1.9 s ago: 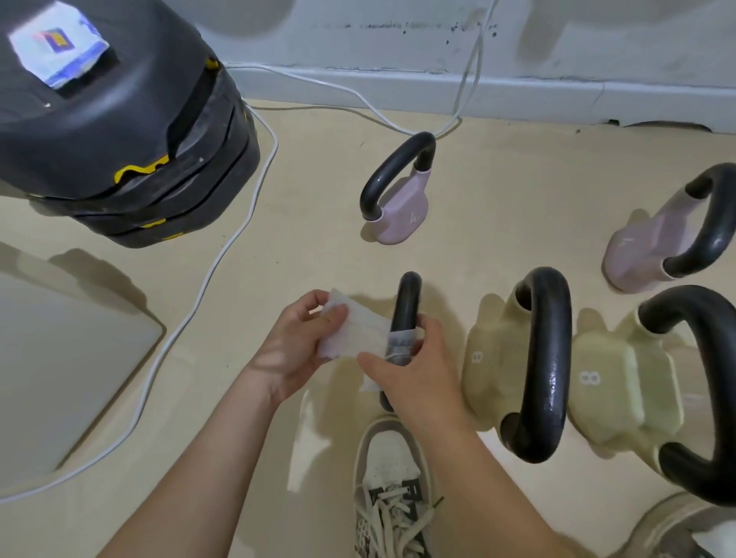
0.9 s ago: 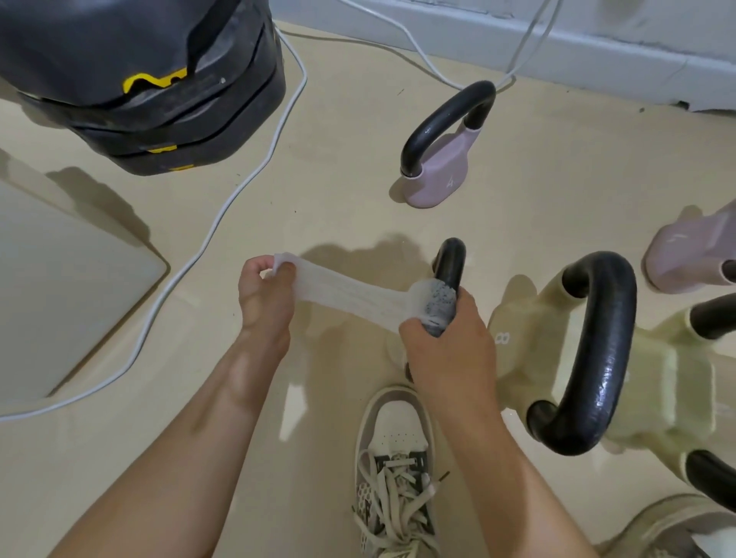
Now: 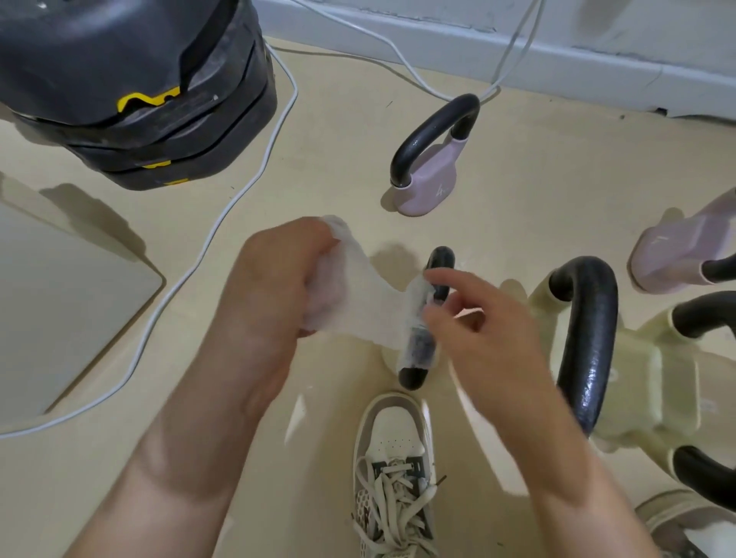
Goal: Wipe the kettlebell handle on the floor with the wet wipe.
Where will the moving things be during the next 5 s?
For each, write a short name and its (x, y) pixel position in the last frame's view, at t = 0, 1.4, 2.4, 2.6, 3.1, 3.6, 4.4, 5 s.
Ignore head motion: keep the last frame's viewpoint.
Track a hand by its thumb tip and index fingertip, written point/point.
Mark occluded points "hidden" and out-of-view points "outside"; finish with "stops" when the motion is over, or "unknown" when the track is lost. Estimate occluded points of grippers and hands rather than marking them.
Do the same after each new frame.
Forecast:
white wet wipe: (368, 301) (428, 312) (340, 285) (370, 295) (448, 252) (416, 275) (359, 306) (334, 283)
cream kettlebell with black handle: (416, 328) (432, 328) (367, 289) (370, 300) (382, 300) (360, 298) (335, 320) (333, 322)
left hand: (330, 240)/(325, 271) (446, 355)/(422, 289) (343, 299)/(328, 296) (354, 308)/(343, 304) (364, 314)/(360, 311) (345, 281)/(332, 276) (344, 280)/(356, 302) (300, 255)/(288, 226)
right hand: (427, 301)/(416, 281) (444, 300)/(415, 307) (349, 261)/(355, 275) (390, 291)/(392, 280) (431, 247)/(425, 252) (414, 279)/(411, 288) (350, 262)/(331, 316) (358, 277)/(370, 284)

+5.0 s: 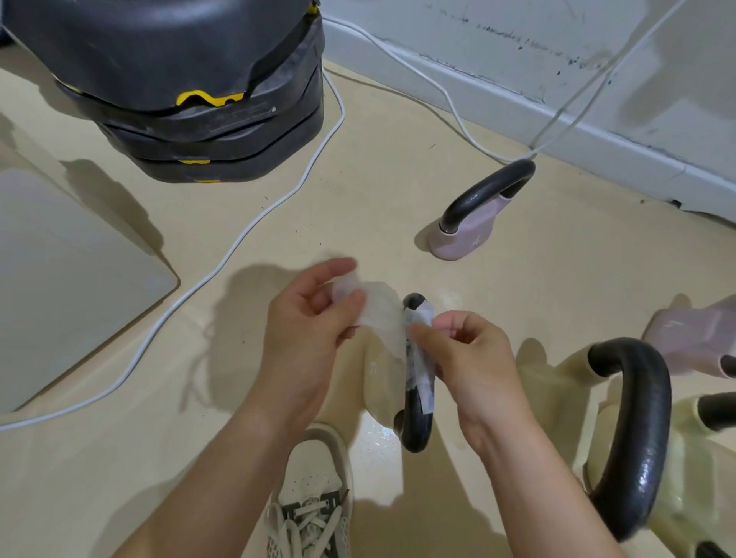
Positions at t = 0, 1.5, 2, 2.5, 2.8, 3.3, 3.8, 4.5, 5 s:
white wet wipe: (393, 328) (409, 299) (437, 296) (413, 378) (361, 319) (390, 303) (352, 367) (445, 349) (419, 356)
cream kettlebell with black handle: (400, 374) (404, 393) (411, 380) (417, 375) (393, 361) (380, 352) (381, 374) (432, 361) (416, 369)
left hand: (366, 294)/(360, 263) (422, 325)/(414, 330) (442, 310)/(439, 315) (421, 392)/(419, 329) (362, 314)/(379, 294) (397, 301)/(391, 312) (347, 364)/(351, 358) (438, 354)/(424, 349) (414, 363)/(426, 341)
right hand: (416, 324)/(425, 332) (438, 363)/(415, 351) (455, 325)/(444, 305) (437, 343)/(404, 329) (406, 388)/(430, 380) (371, 380)/(382, 377) (410, 368)/(414, 369) (448, 342)/(471, 345) (429, 360)/(432, 352)

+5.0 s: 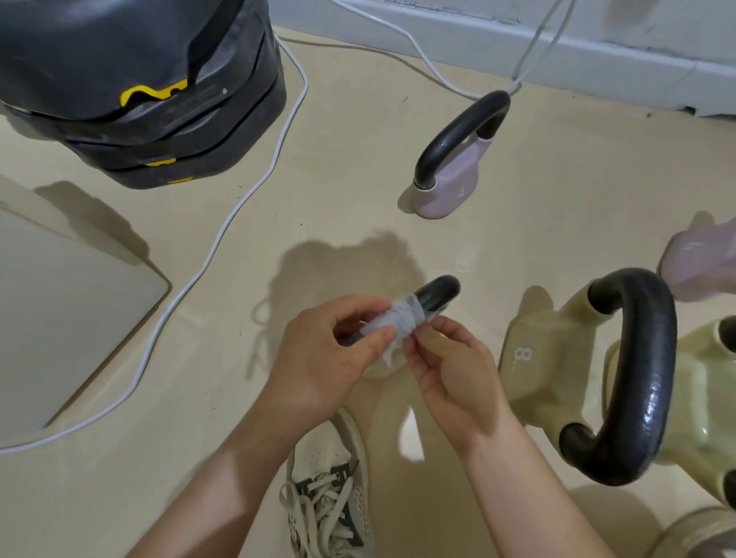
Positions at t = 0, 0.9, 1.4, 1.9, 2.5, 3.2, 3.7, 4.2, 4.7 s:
white wet wipe: (398, 322) (399, 325) (408, 330) (335, 327) (348, 321) (364, 313) (361, 310) (369, 329) (423, 357)
cream kettlebell with black handle: (397, 336) (386, 342) (406, 354) (413, 351) (399, 351) (387, 353) (382, 360) (384, 357) (398, 347)
left hand: (392, 330)/(398, 305) (343, 332)/(353, 281) (322, 341)/(334, 293) (326, 351)/(351, 297) (359, 341)/(371, 315) (324, 321)/(356, 258) (373, 305)/(378, 281) (347, 280)/(374, 291) (374, 351)/(389, 344)
right hand: (413, 324)/(414, 316) (396, 330)/(401, 344) (337, 325)/(334, 322) (365, 359)/(364, 354) (443, 323)/(470, 348) (335, 301)/(336, 305) (371, 294)/(365, 319) (356, 285)/(371, 335) (391, 364)/(432, 388)

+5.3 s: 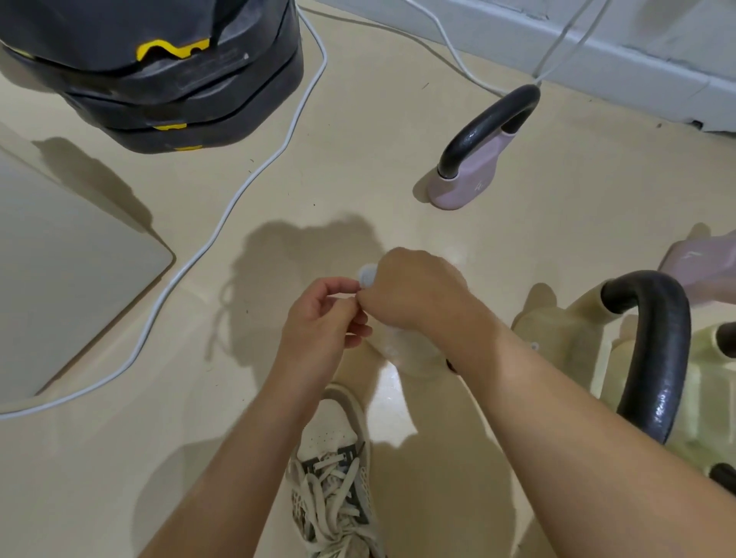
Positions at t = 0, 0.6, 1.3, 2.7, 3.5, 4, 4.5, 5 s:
white wet wipe: (368, 276) (439, 340) (455, 346) outside outside outside outside outside
cream kettlebell with black handle: (408, 339) (434, 334) (462, 335) outside outside outside outside outside
left hand: (354, 302)/(365, 290) (428, 301)/(444, 307) (467, 277)/(469, 325) outside outside outside outside outside
right hand: (370, 293)/(370, 301) (468, 308)/(418, 343) (442, 256)/(450, 312) outside outside outside outside outside

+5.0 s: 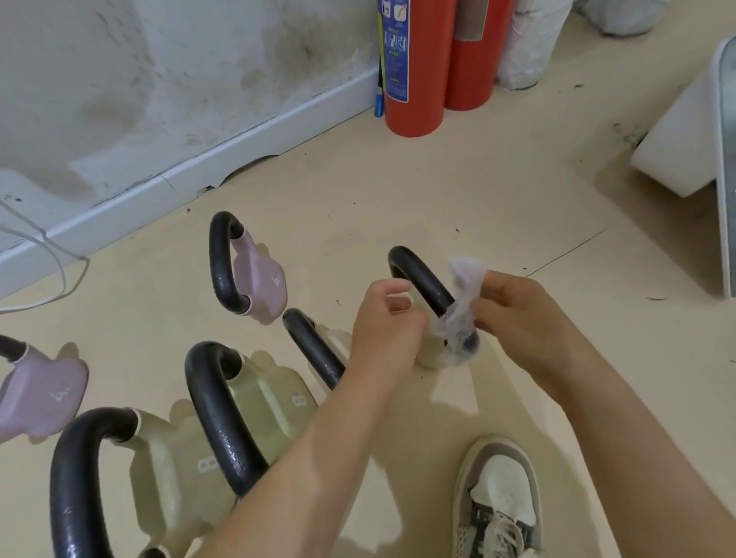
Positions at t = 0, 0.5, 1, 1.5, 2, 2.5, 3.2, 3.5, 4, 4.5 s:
white wet wipe: (460, 305) (442, 305) (458, 338) (437, 287) (444, 306) (429, 320) (391, 352) (271, 479) hidden (31, 323)
left hand: (417, 313)/(416, 281) (414, 286)/(424, 283) (451, 315)/(456, 312) (417, 265)/(430, 258) (421, 298)/(422, 304) (444, 391)/(444, 380) (379, 342)/(385, 332) (254, 320)/(258, 317) unknown
right hand: (479, 311)/(462, 310) (464, 295)/(489, 317) (450, 348)/(447, 313) (427, 306)/(437, 311) (426, 303)/(440, 324) (465, 398)/(448, 395) (422, 366)/(397, 334) (250, 496)/(236, 448) unknown

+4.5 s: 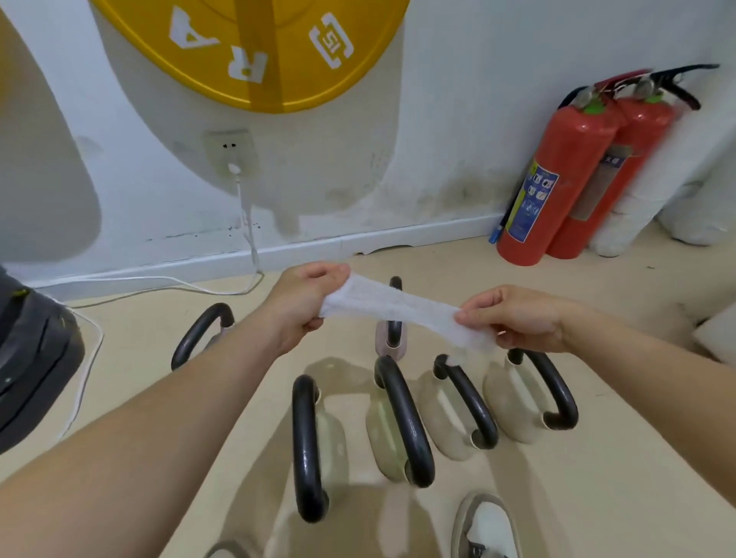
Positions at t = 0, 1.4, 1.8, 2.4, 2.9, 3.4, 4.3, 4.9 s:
white wet wipe: (405, 311) (392, 323) (406, 326) (324, 333) (252, 402) (231, 433) (217, 424) (236, 433)
pink kettlebell with black handle: (392, 328) (393, 323) (394, 323) (336, 337) (251, 373) (243, 404) (236, 428) (234, 420)
left hand: (349, 267)/(352, 277) (387, 297)/(397, 306) (403, 308)/(403, 314) (331, 312)/(334, 316) (252, 376)/(254, 376) (220, 427)/(221, 408) (207, 430)/(220, 431) (233, 457)/(223, 410)
right hand: (454, 326)/(460, 334) (401, 286)/(397, 297) (410, 310)/(406, 315) (338, 319)/(330, 310) (241, 382)/(237, 373) (245, 428)/(242, 431) (222, 402)/(205, 382) (232, 431)/(243, 427)

